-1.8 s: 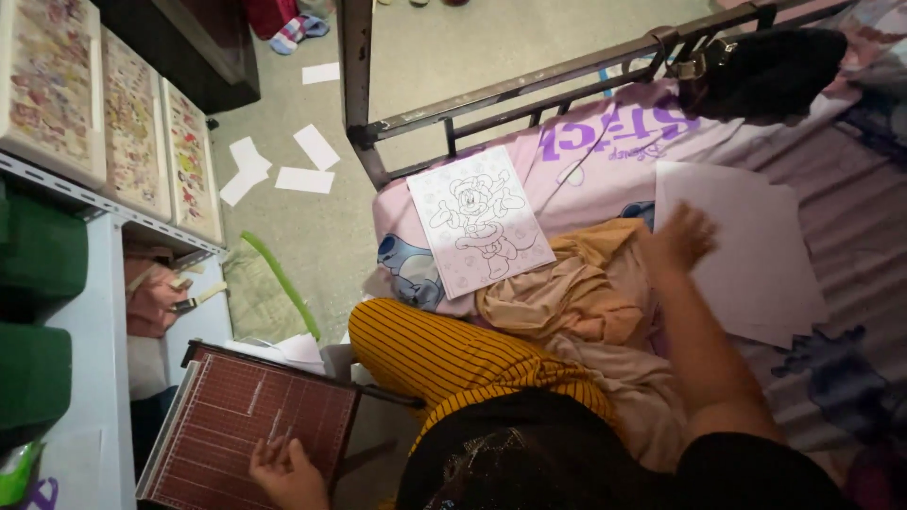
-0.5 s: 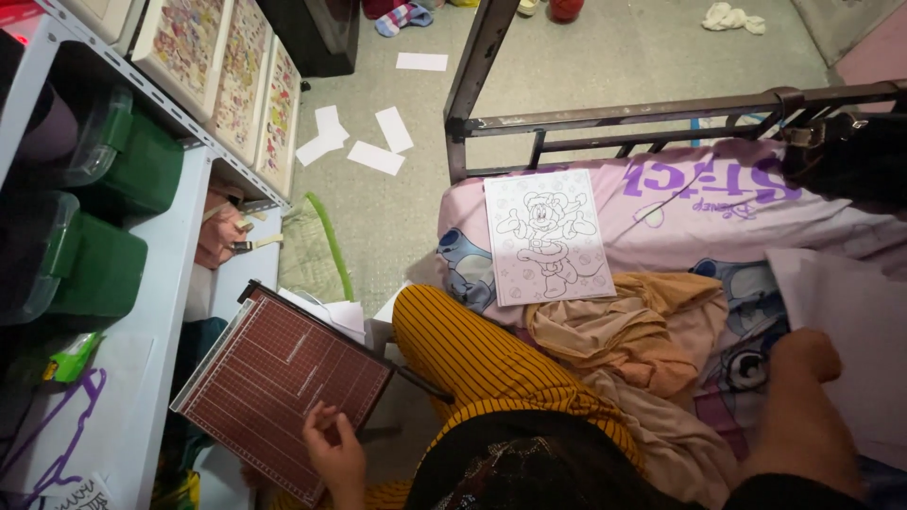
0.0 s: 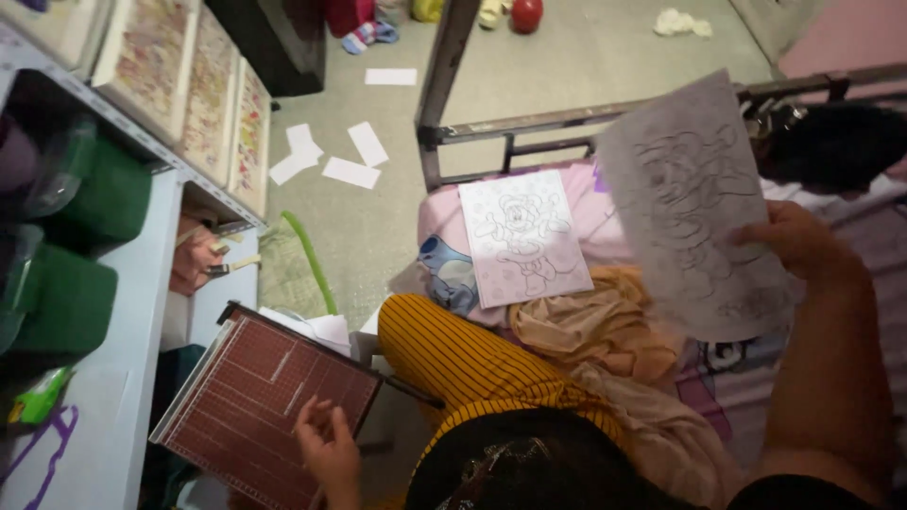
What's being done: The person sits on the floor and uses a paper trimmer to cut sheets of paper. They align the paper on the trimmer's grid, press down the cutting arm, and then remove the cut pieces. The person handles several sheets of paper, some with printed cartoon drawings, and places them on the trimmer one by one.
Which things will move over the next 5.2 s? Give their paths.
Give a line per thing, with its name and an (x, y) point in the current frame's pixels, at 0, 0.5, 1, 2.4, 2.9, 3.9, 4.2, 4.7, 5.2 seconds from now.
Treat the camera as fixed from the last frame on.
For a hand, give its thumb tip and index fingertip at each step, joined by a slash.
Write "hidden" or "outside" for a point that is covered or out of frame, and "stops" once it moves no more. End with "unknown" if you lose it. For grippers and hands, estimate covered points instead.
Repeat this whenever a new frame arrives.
stack of cartoon coloring sheets: (694, 210) (331, 372) (158, 429) (162, 461) (256, 446) (185, 421) (166, 446) (226, 453) (238, 444)
left hand: (335, 408)/(317, 397) (364, 382)/(310, 360) (209, 485)/(165, 500) (185, 482)/(164, 489) (263, 454)/(256, 452) (180, 450)/(151, 447) (174, 482)/(168, 470) (212, 490)/(191, 485) (221, 487)/(186, 491)
right hand: (728, 243)/(721, 228) (417, 305)/(422, 306) (242, 369)/(245, 359) (302, 397)/(297, 379) (315, 397)/(309, 391) (244, 336)/(233, 335) (243, 344)/(229, 346) (278, 364)/(268, 368) (293, 356)/(275, 355)

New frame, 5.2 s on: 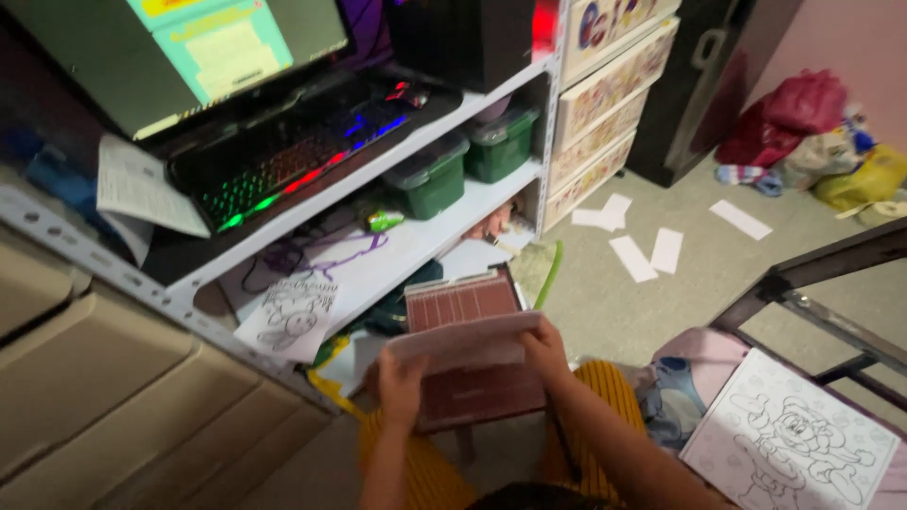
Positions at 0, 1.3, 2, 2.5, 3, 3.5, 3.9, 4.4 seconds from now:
stack of cartoon coloring sheets: (463, 344) (464, 332) (465, 329) (456, 320) (461, 348) (468, 352) (465, 357) (479, 366)
left hand: (422, 356)/(407, 337) (420, 349)/(416, 335) (428, 366)/(416, 356) (398, 349)/(391, 357) (405, 368)/(386, 350) (407, 373)/(385, 358) (407, 371)/(385, 363) (398, 383)/(414, 376)
right hand: (520, 333)/(512, 321) (512, 329)/(504, 317) (512, 335)/(507, 322) (546, 301)/(552, 287) (525, 344)/(526, 332) (526, 344)/(525, 333) (530, 336)/(535, 332) (562, 336)/(547, 351)

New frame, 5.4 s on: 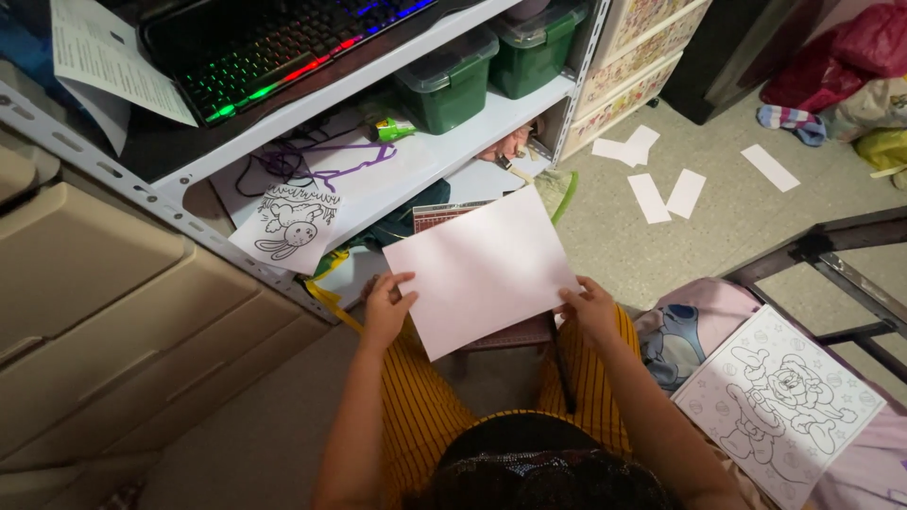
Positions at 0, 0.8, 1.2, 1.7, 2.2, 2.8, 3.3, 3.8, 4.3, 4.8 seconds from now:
stack of cartoon coloring sheets: (482, 271) (480, 260) (478, 324) (472, 307) (488, 319) (477, 264) (484, 290) (477, 279) (507, 225) (478, 285)
left hand: (415, 296)/(413, 275) (404, 286)/(385, 260) (390, 316)/(378, 318) (397, 326)/(387, 328) (455, 372)/(457, 361) (433, 287)/(420, 270) (443, 302)/(423, 275) (440, 306)/(419, 290) (472, 291)/(470, 276) (438, 315)/(422, 312)
right hand: (561, 290)/(572, 277) (572, 277)/(579, 266) (575, 275)/(577, 270) (573, 277)/(541, 281) (525, 331)/(522, 328) (525, 285)/(527, 279) (508, 304)/(514, 283) (507, 298)/(509, 282) (512, 281)/(521, 267) (538, 296)/(553, 291)

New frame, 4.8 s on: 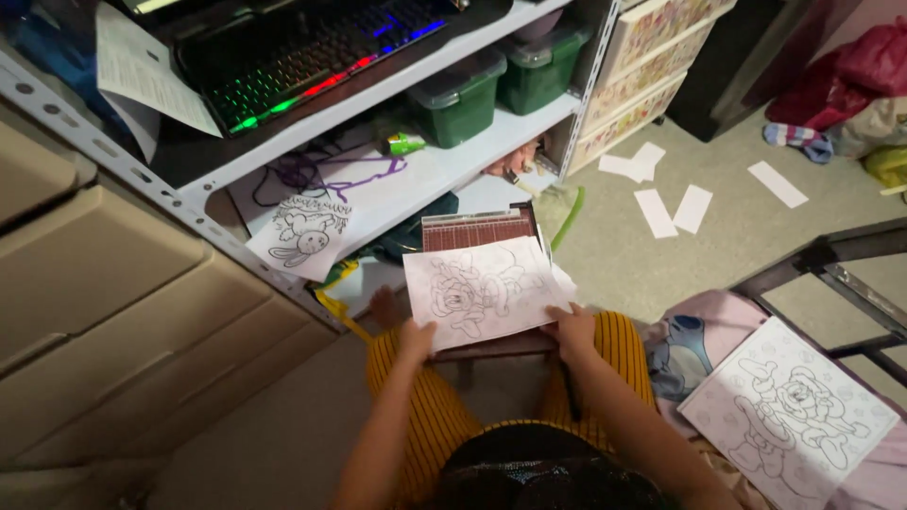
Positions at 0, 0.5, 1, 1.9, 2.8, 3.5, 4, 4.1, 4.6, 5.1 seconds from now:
stack of cartoon coloring sheets: (485, 292) (477, 294) (476, 295) (484, 268) (469, 299) (482, 342) (480, 334) (488, 327) (487, 317) (476, 332)
left hand: (445, 321)/(428, 318) (418, 327)/(402, 314) (413, 325)/(401, 311) (447, 317)/(389, 302) (427, 312)/(434, 301) (412, 306)/(428, 307) (397, 307)/(399, 302) (408, 328)/(411, 324) (417, 332)/(422, 326) (411, 339)/(409, 336)
right hand: (544, 302)/(558, 299) (542, 316)/(547, 310) (543, 315)/(552, 305) (527, 273)/(524, 268) (526, 287)/(521, 272) (528, 298)/(516, 290) (540, 278)/(533, 270) (543, 279)/(537, 271) (562, 293)/(560, 281) (536, 304)/(533, 300)

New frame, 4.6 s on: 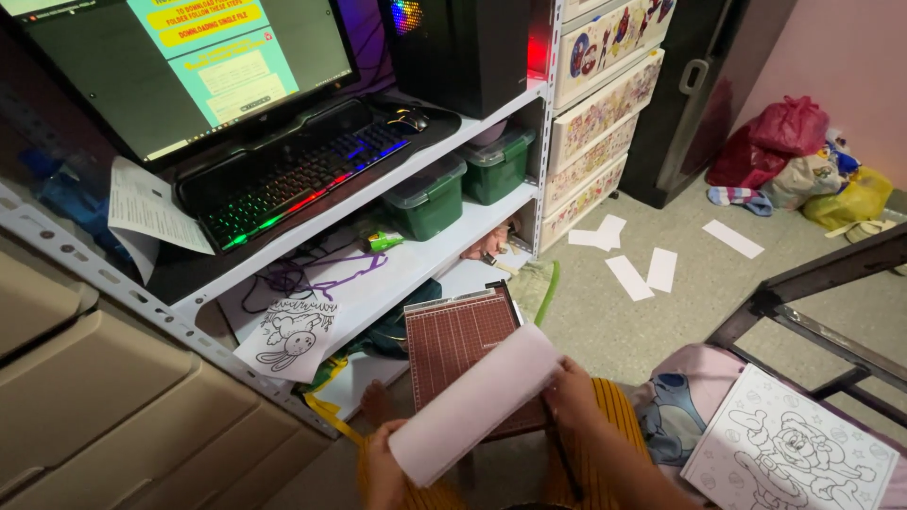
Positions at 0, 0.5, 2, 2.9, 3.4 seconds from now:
stack of cartoon coloring sheets: (475, 405) (466, 423) (458, 369) (465, 379) (475, 357)
left hand: (406, 430)/(410, 423) (400, 439)/(399, 436) (405, 418)/(395, 399) (404, 426)/(392, 410) (417, 401)/(408, 376)
right hand: (544, 372)/(540, 359) (519, 386)/(517, 382) (521, 365)/(523, 363) (515, 371)/(521, 363) (524, 351)/(531, 342)

